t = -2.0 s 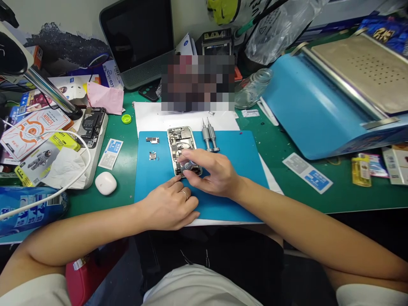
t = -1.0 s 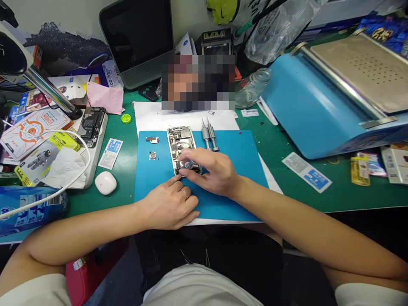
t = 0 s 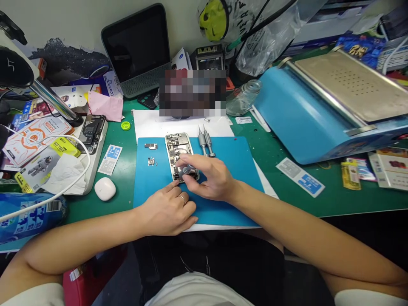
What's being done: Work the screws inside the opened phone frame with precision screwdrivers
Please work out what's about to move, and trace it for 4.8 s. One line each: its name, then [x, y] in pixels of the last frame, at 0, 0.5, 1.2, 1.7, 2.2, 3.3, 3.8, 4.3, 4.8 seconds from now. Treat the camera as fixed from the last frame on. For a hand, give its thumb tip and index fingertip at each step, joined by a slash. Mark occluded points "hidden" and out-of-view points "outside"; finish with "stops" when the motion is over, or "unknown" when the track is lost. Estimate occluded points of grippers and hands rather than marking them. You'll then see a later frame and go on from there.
silver precision screwdriver: [187, 170] [187, 171] [187, 171] [188, 167] [190, 163] [190, 163] [189, 163] [190, 160] [191, 158]
right hand: [183, 175]/[179, 158] [181, 176]/[180, 160] [182, 176]/[181, 158] [182, 174]/[181, 154] [185, 171]/[185, 150] [183, 171]/[185, 149] [183, 171]/[184, 149] [183, 169]/[184, 147] [185, 167]/[187, 143]

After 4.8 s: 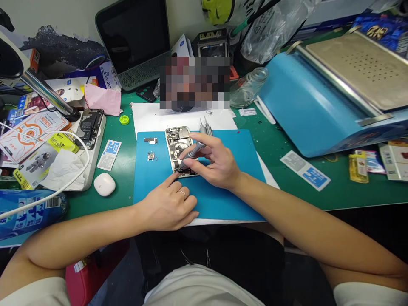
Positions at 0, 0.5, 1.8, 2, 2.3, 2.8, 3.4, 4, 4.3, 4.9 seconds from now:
silver precision screwdriver: [192, 151] [191, 151] [193, 148] [193, 149] [194, 148] [194, 148] [195, 147] [193, 147] [194, 146] [197, 143]
right hand: [185, 161]/[188, 136] [184, 161]/[185, 136] [186, 157]/[187, 132] [187, 157]/[188, 132] [187, 157]/[188, 132] [188, 155]/[188, 131] [190, 154]/[191, 129] [188, 155]/[187, 131] [187, 154]/[187, 129] [189, 151]/[191, 126]

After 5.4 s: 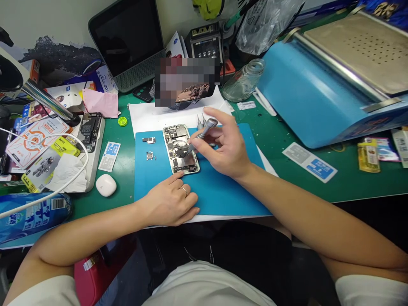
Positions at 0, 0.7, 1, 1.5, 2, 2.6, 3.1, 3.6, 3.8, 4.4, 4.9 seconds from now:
silver precision screwdriver: [203, 132] [210, 134] [204, 130] [202, 131] [198, 130] [195, 129] stops
silver precision screwdriver: [200, 123] [200, 123] [200, 123] [200, 123] [200, 123] [200, 123] [200, 123] [206, 130] [209, 131] [198, 128] [198, 128]
dark gray precision screwdriver: [205, 120] hidden hidden hidden hidden [214, 126] [216, 125] [212, 123] [213, 120] [209, 122] [213, 118]
right hand: [193, 142]/[201, 111] [209, 133]/[195, 134] [206, 134]/[193, 139] [202, 136]/[191, 140] [204, 133]/[191, 135] [206, 128]/[205, 131] [213, 129]/[206, 128] [213, 126]/[201, 117] [214, 124]/[203, 124] [206, 128]/[199, 122] [214, 123]/[206, 110]

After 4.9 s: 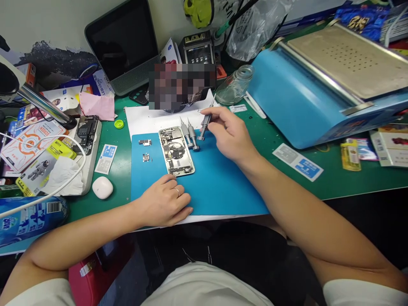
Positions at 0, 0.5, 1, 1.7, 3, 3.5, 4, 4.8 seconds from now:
dark gray precision screwdriver: [206, 122] [247, 104] [224, 113] [192, 146] [185, 152] [185, 150] [186, 148] [192, 139]
left hand: [194, 209]/[180, 204] [194, 209]/[180, 205] [194, 209]/[180, 205] [194, 209]/[180, 205] [195, 209]/[181, 204] [195, 209]/[181, 204] [194, 209]/[181, 204] [176, 165]/[165, 169]
right hand: [208, 126]/[200, 114] [231, 114]/[224, 106] [217, 119]/[236, 90] [189, 154]/[195, 135] [183, 160]/[184, 141] [183, 158]/[184, 138] [183, 157]/[186, 136] [190, 143]/[201, 120]

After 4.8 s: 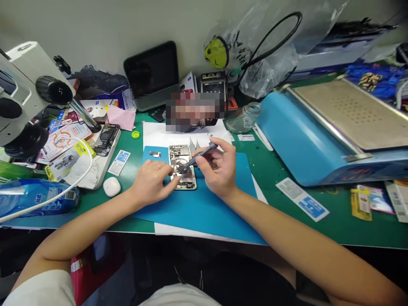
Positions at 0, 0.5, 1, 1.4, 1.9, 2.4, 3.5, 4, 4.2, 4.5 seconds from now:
dark gray precision screwdriver: [198, 156] [199, 156] [201, 156] [201, 155] [201, 152] [202, 154] [207, 151] [204, 147] [212, 149] [215, 143]
left hand: [181, 177]/[171, 178] [182, 175]/[175, 171] [183, 175]/[180, 173] stops
right hand: [196, 159]/[209, 142] [200, 161]/[212, 143] [201, 161]/[213, 143] [201, 159]/[212, 141] [199, 158]/[211, 139] [198, 160]/[210, 142] [203, 155]/[214, 137] [205, 150]/[219, 136] [208, 150]/[222, 137] [210, 147]/[224, 132]

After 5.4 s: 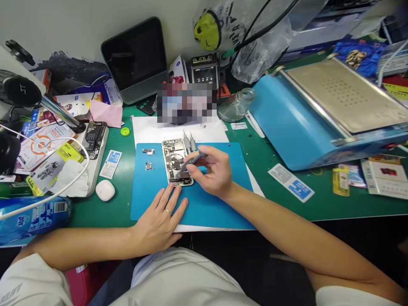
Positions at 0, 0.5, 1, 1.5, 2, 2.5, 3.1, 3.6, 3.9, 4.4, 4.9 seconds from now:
dark gray precision screwdriver: [191, 162] [187, 165] [185, 166] [184, 167] [184, 169] [183, 172] [182, 175] [181, 171] [181, 169] [180, 172] [181, 175]
right hand: [187, 168]/[197, 150] [183, 172]/[192, 155] [184, 172]/[187, 157] [182, 173]/[184, 159] [183, 175]/[184, 162] [184, 178]/[182, 166] [187, 177]/[181, 170] [192, 186]/[179, 168] [191, 190]/[179, 169] [188, 177]/[181, 168] [186, 177]/[179, 169]

